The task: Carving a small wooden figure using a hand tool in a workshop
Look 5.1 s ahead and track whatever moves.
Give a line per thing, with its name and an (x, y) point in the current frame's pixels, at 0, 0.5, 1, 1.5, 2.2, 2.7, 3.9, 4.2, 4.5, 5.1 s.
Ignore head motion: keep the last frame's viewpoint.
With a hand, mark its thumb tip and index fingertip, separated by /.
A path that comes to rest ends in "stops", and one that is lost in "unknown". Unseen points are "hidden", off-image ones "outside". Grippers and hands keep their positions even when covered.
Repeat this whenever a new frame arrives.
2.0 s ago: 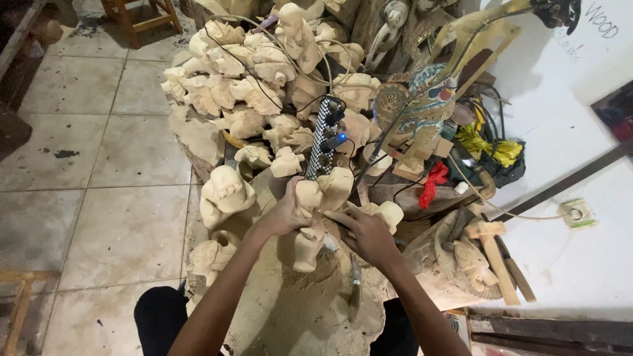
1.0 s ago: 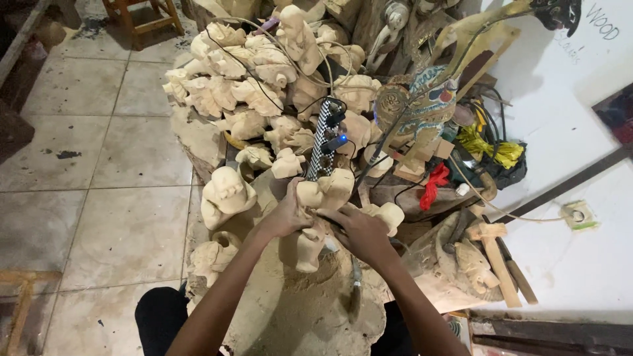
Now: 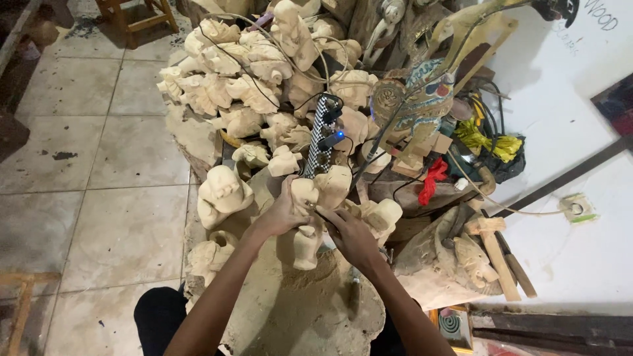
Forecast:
black rotary carving tool: (330, 223) (330, 224) (330, 225) (328, 225) (332, 221) (335, 223) (342, 213) (342, 212) (343, 212) (333, 224)
right hand: (327, 223)/(319, 212) (328, 225)/(321, 215) (327, 225)/(319, 211) (325, 227)/(316, 212) (331, 222)/(325, 207) (331, 224)/(326, 211) (340, 217)/(333, 204) (340, 224)/(332, 204) (341, 218)/(332, 200) (332, 224)/(323, 217)

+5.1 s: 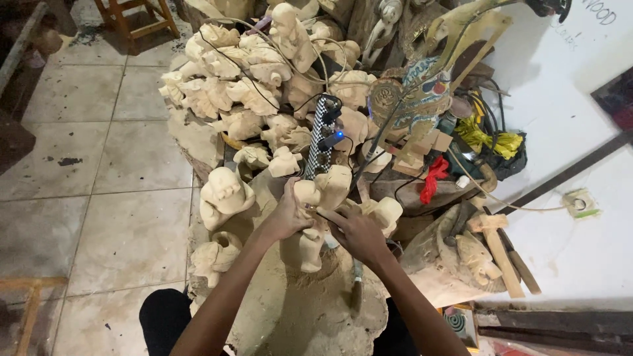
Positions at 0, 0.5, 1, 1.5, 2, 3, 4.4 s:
left hand: (313, 222)/(300, 179) (318, 226)/(302, 181) (307, 217)/(280, 178) (310, 222)/(296, 179) (313, 222)/(294, 182) (312, 215)/(298, 185) (317, 214)/(298, 184)
right hand: (332, 222)/(323, 216) (332, 221)/(321, 208) (334, 221)/(326, 205) (326, 220)/(318, 204) (328, 214)/(321, 203) (333, 227)/(328, 212) (322, 228)/(319, 218)

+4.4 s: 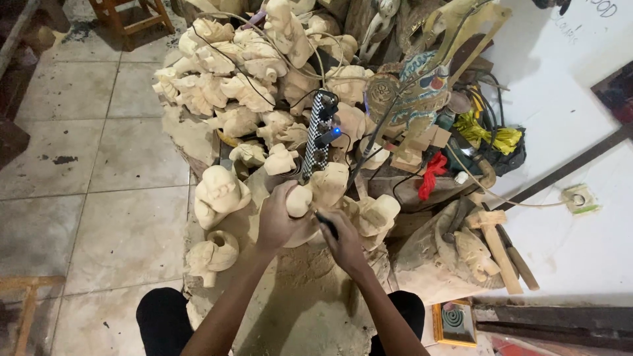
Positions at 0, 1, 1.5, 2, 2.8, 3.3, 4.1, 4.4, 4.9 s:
left hand: (314, 211)/(296, 181) (313, 237)/(300, 177) (310, 230)/(297, 178) (308, 221)/(282, 174) (308, 224)/(278, 171) (309, 226)/(281, 170) (310, 223)/(282, 170) (312, 225)/(285, 172) (308, 228)/(282, 175)

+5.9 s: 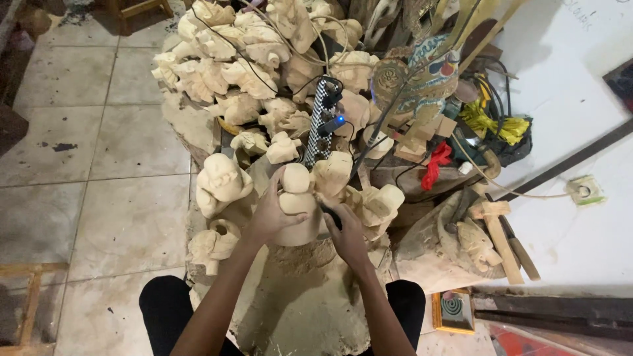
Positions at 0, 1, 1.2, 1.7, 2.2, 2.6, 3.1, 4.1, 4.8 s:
pale wooden figure: (296, 206) (296, 206) (297, 206) (297, 208) (296, 206) (296, 206) (296, 206) (307, 209) (312, 203)
black rotary carving tool: (332, 215) (332, 216) (333, 216) (329, 220) (330, 217) (332, 216) (330, 217) (345, 220) (341, 208)
left hand: (312, 215)/(285, 160) (312, 215)/(284, 160) (312, 214)/(284, 161) (310, 215)/(283, 162) (311, 213)/(284, 160) (310, 213)/(283, 159) (311, 216)/(284, 161) (319, 218)/(301, 161) (317, 219)/(297, 176)
right hand: (326, 214)/(322, 204) (326, 214)/(326, 206) (326, 213)/(325, 206) (326, 217)/(324, 206) (326, 213)/(325, 200) (325, 214)/(323, 203) (324, 214)/(321, 203) (338, 216)/(337, 206) (336, 209)/(334, 201)

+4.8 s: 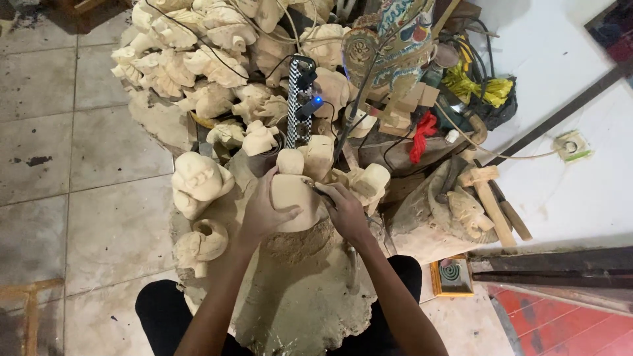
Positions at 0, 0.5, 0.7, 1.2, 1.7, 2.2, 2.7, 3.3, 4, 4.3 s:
black rotary carving tool: (324, 195) (324, 195) (324, 196) (323, 207) (324, 200) (320, 214) (316, 192) (317, 189) (313, 188) (306, 213)
left hand: (300, 209)/(275, 166) (301, 208)/(276, 169) (303, 209)/(276, 169) (302, 212)/(277, 171) (275, 186)/(275, 171) (276, 186)/(275, 171) (275, 186)/(274, 171) (271, 186)/(276, 170) (263, 186)/(276, 168) (263, 186)/(276, 167)
right hand: (319, 196)/(317, 188) (321, 192)/(316, 187) (321, 194)/(316, 189) (322, 209)/(314, 202) (323, 204)/(315, 192) (318, 217)/(312, 210) (314, 192)/(310, 184) (313, 191)/(308, 183) (308, 193)/(308, 190) (300, 218)/(299, 218)

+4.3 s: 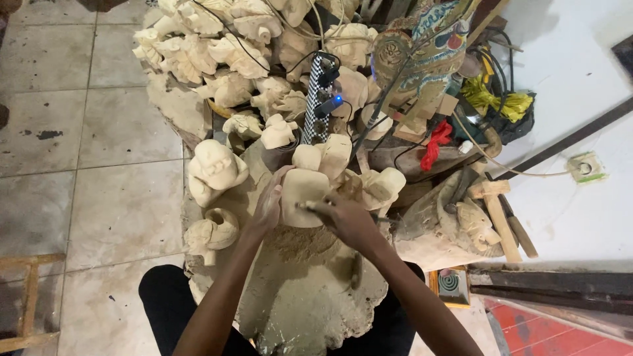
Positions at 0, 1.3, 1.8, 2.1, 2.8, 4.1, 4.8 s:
black rotary carving tool: (321, 212) (338, 200) (342, 196) (333, 217) (326, 225) (333, 219) (333, 215)
left hand: (282, 181)/(295, 163) (280, 183)/(295, 166) (292, 185)/(294, 166) (312, 214)/(295, 164) (307, 238)/(294, 164) stops
right hand: (315, 215)/(314, 215) (332, 203)/(326, 195) (337, 193)/(331, 182) (331, 217)/(323, 208) (330, 226)/(320, 218) (329, 225)/(320, 211) (330, 220)/(319, 204)

